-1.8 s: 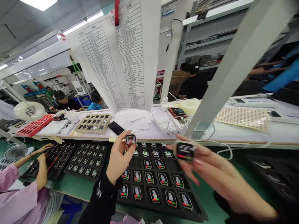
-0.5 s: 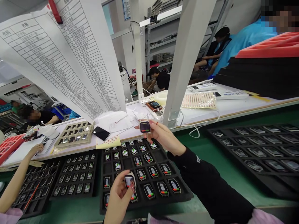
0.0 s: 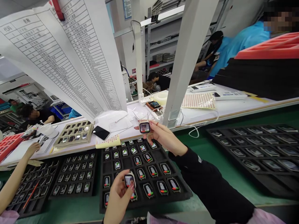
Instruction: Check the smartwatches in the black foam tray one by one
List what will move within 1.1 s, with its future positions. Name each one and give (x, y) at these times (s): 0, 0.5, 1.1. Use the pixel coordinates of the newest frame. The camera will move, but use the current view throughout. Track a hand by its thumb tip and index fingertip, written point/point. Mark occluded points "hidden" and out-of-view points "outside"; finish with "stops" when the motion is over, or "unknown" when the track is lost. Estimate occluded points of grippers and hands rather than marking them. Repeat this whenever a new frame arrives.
smartwatch with silver case: (129, 180) (128, 178) (125, 171)
smartwatch with silver case: (145, 128) (144, 132) (145, 165)
left hand: (133, 183)/(128, 171) (132, 183)/(127, 169) (129, 176)/(121, 161)
right hand: (149, 122)/(139, 123) (146, 131)/(138, 126) (144, 167)/(141, 156)

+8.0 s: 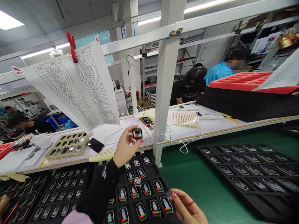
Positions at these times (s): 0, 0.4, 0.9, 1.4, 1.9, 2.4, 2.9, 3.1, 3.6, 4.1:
smartwatch with silver case: (137, 134) (123, 171) (118, 182) (119, 180) (120, 181) (121, 184) (123, 184) stops
clear protective screen film: hidden (142, 182) (118, 181) (119, 179) (122, 184) (121, 185) (123, 184) (122, 184) (123, 184) (123, 187)
left hand: (142, 140)/(137, 127) (128, 177)/(122, 163) (122, 189)/(117, 172) (124, 186)/(116, 170) (125, 188)/(117, 169) (126, 192)/(118, 171) (128, 193)/(120, 172) (128, 193)/(120, 172) (128, 193)/(121, 173) (129, 195)/(121, 174)

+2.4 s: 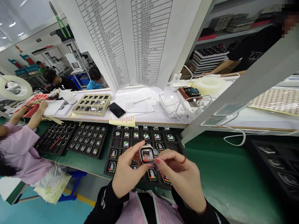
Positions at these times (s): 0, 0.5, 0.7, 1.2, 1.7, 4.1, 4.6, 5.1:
smartwatch with silver case: (147, 155) (150, 156) (150, 156) (150, 156) (150, 158) (74, 103) (71, 103) (113, 125)
left hand: (153, 164)/(144, 141) (154, 165)/(148, 143) (154, 165)/(148, 143) (154, 165)/(148, 144) (155, 168)/(149, 145) (81, 107)/(70, 96) (78, 107)/(68, 95) (117, 131)/(110, 114)

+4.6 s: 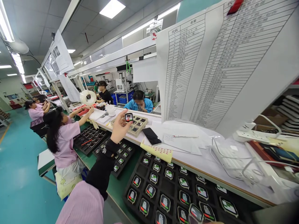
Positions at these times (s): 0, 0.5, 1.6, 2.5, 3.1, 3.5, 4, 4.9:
smartwatch with silver case: (129, 117) (159, 147) (200, 193) (197, 200) (195, 203) (191, 200) (187, 196) (148, 164)
left hand: (134, 121)/(128, 111) (162, 155)/(158, 136) (205, 210)/(204, 179) (203, 222)/(199, 183) (198, 218)/(195, 185) (187, 209)/(192, 184) (185, 204)/(187, 180) (180, 201)/(181, 184)

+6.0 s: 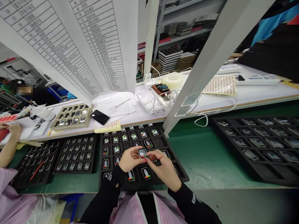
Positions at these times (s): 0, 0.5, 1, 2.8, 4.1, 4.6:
smartwatch with silver case: (143, 153) (146, 163) (135, 119) (173, 72) (145, 159) (146, 160)
clear protective screen film: hidden (146, 163) (153, 151) (168, 149) (145, 159) (146, 160)
left hand: (148, 162)/(143, 148) (149, 173)/(147, 157) (136, 126)/(136, 113) (177, 85)/(181, 51) (148, 167)/(145, 148) (149, 169)/(146, 149)
right hand: (148, 157)/(146, 156) (147, 159)/(145, 158) (157, 157)/(155, 151) (170, 159)/(165, 152) (149, 159)/(150, 162) (149, 160)/(150, 162)

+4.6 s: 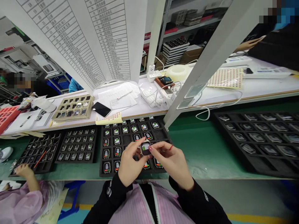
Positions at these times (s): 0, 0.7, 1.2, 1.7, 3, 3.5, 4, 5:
smartwatch with silver case: (146, 148) (150, 153) (150, 155) (131, 141) (127, 139) (127, 139) hidden hidden
smartwatch with green test screen: (107, 133) (107, 133) (107, 133) (107, 133) (108, 133) (113, 136) (126, 141) (128, 148)
smartwatch with green test screen: (155, 124) (155, 124) (155, 124) (155, 124) (153, 125) (150, 126) (136, 140) (138, 146)
left hand: (148, 156)/(147, 138) (154, 164)/(150, 141) (151, 161)/(151, 143) (133, 146)/(128, 134) (111, 136)/(107, 129) (117, 138)/(112, 131) (124, 140)/(126, 136) (128, 147)/(128, 142)
right hand: (149, 148)/(150, 150) (154, 147)/(145, 143) (153, 155)/(144, 146) (153, 151)/(145, 141) (151, 121)/(153, 124) (152, 122)/(148, 125) (136, 136)/(132, 138) (136, 146)/(133, 140)

